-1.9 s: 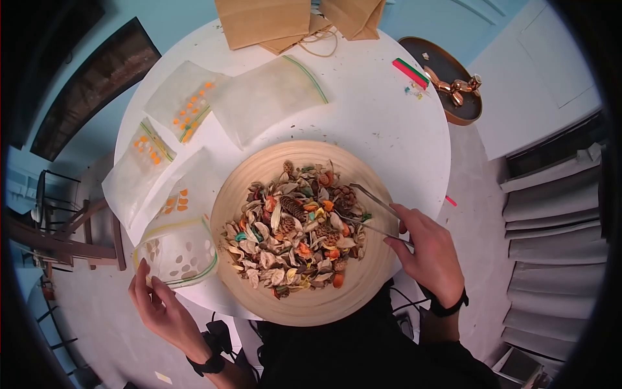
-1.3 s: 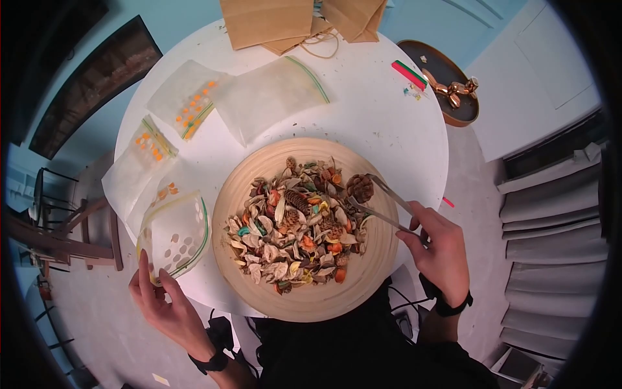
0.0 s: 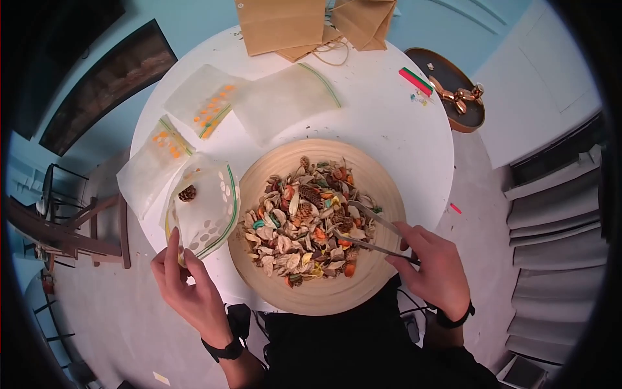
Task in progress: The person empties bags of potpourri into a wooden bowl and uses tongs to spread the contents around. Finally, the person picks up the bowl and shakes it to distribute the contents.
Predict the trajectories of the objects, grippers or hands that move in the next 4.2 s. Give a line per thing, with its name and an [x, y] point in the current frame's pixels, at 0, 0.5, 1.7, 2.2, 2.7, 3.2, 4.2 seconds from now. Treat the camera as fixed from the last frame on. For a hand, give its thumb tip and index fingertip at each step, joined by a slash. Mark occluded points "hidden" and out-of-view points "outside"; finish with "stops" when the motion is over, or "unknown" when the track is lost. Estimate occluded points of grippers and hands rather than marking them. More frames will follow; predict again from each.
metal tongs: [377, 235] [372, 230] [377, 236] [379, 240] [387, 233] [265, 217] [381, 220]
round brown pine cone: [188, 194] [192, 192] [196, 191] [197, 192] [196, 193] [198, 206] [192, 195]
left hand: [183, 253]/[170, 229] [183, 256]/[177, 233] [180, 259]/[175, 235] [181, 258]/[172, 237] [186, 258]/[175, 235] [196, 263]/[176, 238] [186, 255]/[167, 232]
right hand: [391, 259]/[396, 225] [383, 252]/[390, 220] [385, 259]/[392, 230] [390, 260]/[394, 236] [401, 252]/[403, 229] [305, 237]/[295, 205] [393, 244]/[398, 220]

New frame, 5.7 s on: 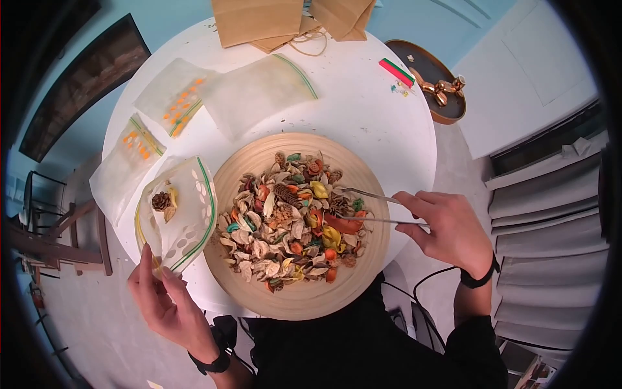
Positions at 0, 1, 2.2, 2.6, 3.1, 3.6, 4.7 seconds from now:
metal tongs: [381, 208] [373, 211] [360, 180] [310, 176] [360, 214] [367, 247] [361, 215]
zip bag with white dots: [176, 212] [176, 213] [114, 196] [172, 213] [181, 215] [178, 216] [175, 214]
left hand: [160, 269]/[140, 246] [161, 270]/[140, 246] [104, 256]/[87, 225] [152, 264]/[133, 238] [163, 268]/[143, 244] [160, 270]/[139, 244] [154, 271]/[132, 246]
right hand: [404, 228]/[399, 201] [398, 227]/[392, 201] [387, 206]/[375, 169] [340, 195]/[326, 174] [394, 229]/[380, 202] [399, 261]/[387, 225] [394, 234]/[390, 207]

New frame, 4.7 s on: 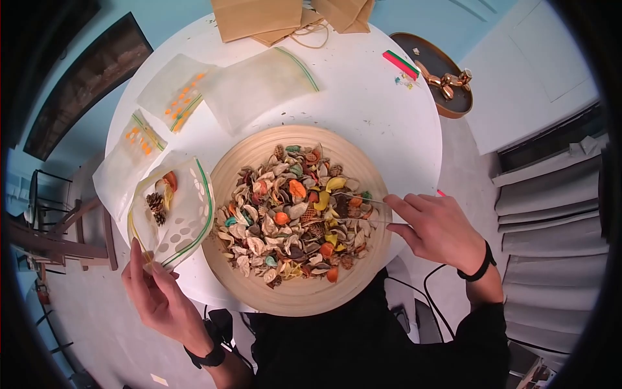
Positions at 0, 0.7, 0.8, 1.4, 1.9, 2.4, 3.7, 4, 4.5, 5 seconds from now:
metal tongs: [362, 210] [364, 212] [364, 214] [371, 206] [175, 200] [409, 201] [372, 206] [360, 208] [353, 207] [367, 210]
zip bag with white dots: [172, 209] [176, 211] [176, 211] [177, 213] [163, 208] [151, 195] [179, 211] [181, 208] [183, 209] [183, 215]
left hand: [151, 265]/[130, 240] [155, 266]/[135, 242] [156, 266]/[135, 243] [156, 268]/[135, 243] [153, 263]/[130, 235] [120, 248]/[106, 219] [156, 265]/[136, 239] [159, 263]/[138, 236] [163, 266]/[141, 238] [168, 271]/[144, 244]
right hand: [396, 230]/[392, 202] [384, 236]/[387, 207] [385, 235]/[388, 209] [396, 220]/[396, 199] [237, 200]/[215, 170] [430, 225]/[427, 200] [391, 215]/[404, 218] [378, 216]/[396, 215] [368, 217]/[390, 229] [384, 225]/[385, 218]

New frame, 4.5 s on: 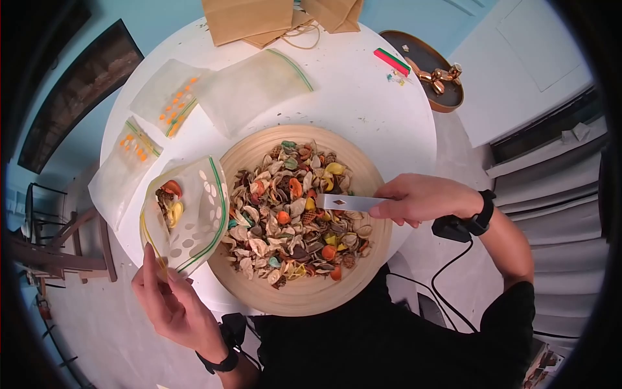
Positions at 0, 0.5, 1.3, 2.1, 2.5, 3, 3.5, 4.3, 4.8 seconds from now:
metal tongs: [354, 203] [368, 205] [324, 152] [359, 191] [368, 196] [363, 207] [364, 206] [209, 186] [351, 213]
zip bag with white dots: [185, 213] [185, 219] [123, 194] [169, 217] [168, 218] [173, 217] [169, 213] [169, 213] [164, 209]
left hand: [167, 272]/[143, 244] [172, 277]/[145, 250] [99, 249]/[82, 221] [150, 271]/[128, 246] [151, 275]/[129, 250] [154, 272]/[132, 248] [150, 271]/[128, 247] [162, 266]/[134, 238] [149, 269]/[134, 243]
right hand: [369, 211]/[391, 222] [386, 218]/[386, 212] [348, 175]/[363, 162] [378, 205]/[387, 187] [387, 212]/[388, 186] [383, 219]/[387, 199] [388, 219]/[384, 200] [250, 190]/[272, 165] [381, 240]/[375, 200]

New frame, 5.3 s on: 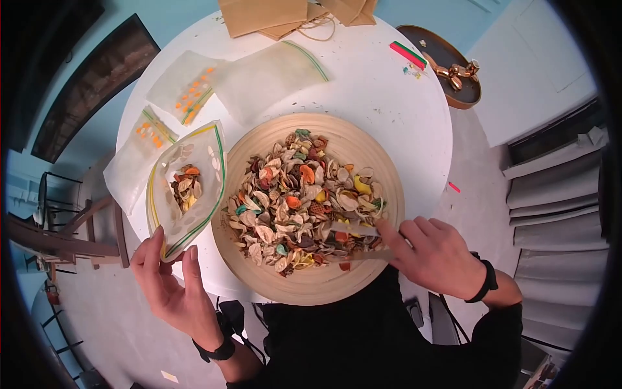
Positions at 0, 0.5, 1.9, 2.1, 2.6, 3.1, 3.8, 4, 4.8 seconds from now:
metal tongs: [358, 241] [351, 234] [372, 192] [344, 190] [256, 167] [366, 222] [356, 214] [355, 212] [211, 175]
left hand: [181, 249]/[158, 228] [182, 255]/[179, 247] [188, 260]/[184, 252] [189, 260]/[185, 255] [178, 260]/[173, 254] [164, 260]/[158, 241] [164, 264]/[161, 250] [169, 263]/[168, 252] [179, 269]/[177, 256]
right hand: [397, 255]/[385, 227] [380, 252]/[377, 216] [399, 212]/[400, 185] [377, 204]/[376, 172] [311, 184]/[303, 151] [393, 242]/[393, 206] [383, 233]/[384, 205] [382, 230]/[382, 204] [276, 169]/[264, 145]

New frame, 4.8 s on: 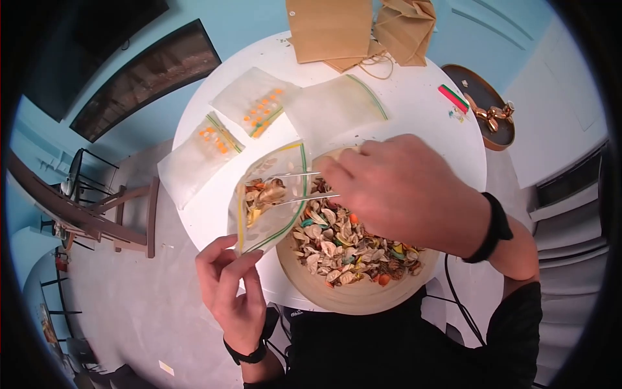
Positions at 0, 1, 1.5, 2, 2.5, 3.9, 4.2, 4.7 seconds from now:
metal tongs: [306, 187] [441, 210] [427, 221] [418, 223] [425, 190] [430, 217] [431, 261] [425, 241]
zip bag with white dots: [269, 197] [273, 192] [272, 190] [274, 190] [273, 191] [244, 189] [253, 189] [266, 191]
left hand: [246, 265]/[254, 252] [247, 253]/[250, 246] [244, 253]/[247, 245] [249, 252]/[250, 246] [248, 255]/[255, 242] [205, 232]/[204, 223] [225, 237]/[225, 229] [237, 245]/[235, 237]
right hand: [362, 191]/[356, 171] [457, 223]/[468, 217] [441, 231]/[450, 228] [430, 235]/[428, 222] [444, 205]/[438, 189] [451, 234]/[448, 209] [457, 277]/[455, 245] [449, 254]/[446, 229]

